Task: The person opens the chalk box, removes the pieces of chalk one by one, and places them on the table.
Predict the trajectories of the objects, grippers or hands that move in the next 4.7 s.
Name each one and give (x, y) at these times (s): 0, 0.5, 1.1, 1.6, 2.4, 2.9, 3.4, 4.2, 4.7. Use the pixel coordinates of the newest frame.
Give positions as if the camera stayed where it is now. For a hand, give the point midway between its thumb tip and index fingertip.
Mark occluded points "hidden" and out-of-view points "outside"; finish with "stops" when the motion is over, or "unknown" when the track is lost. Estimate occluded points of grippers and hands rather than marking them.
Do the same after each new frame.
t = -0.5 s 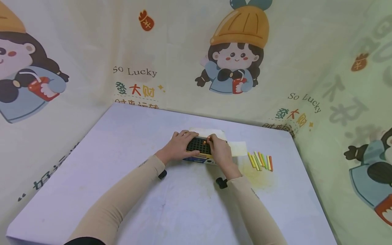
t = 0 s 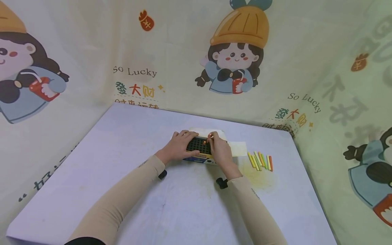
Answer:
pink chalk stick: (211, 137) (216, 133) (221, 133) (225, 134) (239, 138) (252, 144) (252, 151) (251, 157) (250, 161)
right hand: (208, 139) (212, 135) (221, 129) (227, 128) (243, 131) (257, 137) (255, 145) (248, 153) (239, 126)

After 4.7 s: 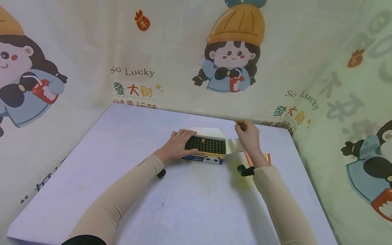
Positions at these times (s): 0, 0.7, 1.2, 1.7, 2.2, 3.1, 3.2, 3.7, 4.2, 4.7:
orange-yellow chalk stick: (203, 141) (203, 141) (203, 141) (205, 139) (205, 139) (206, 137) (206, 137) (209, 136) (215, 137) (252, 128)
right hand: (236, 124) (202, 141) (202, 141) (203, 139) (202, 142) (203, 140) (204, 139) (208, 136) (214, 134) (254, 123)

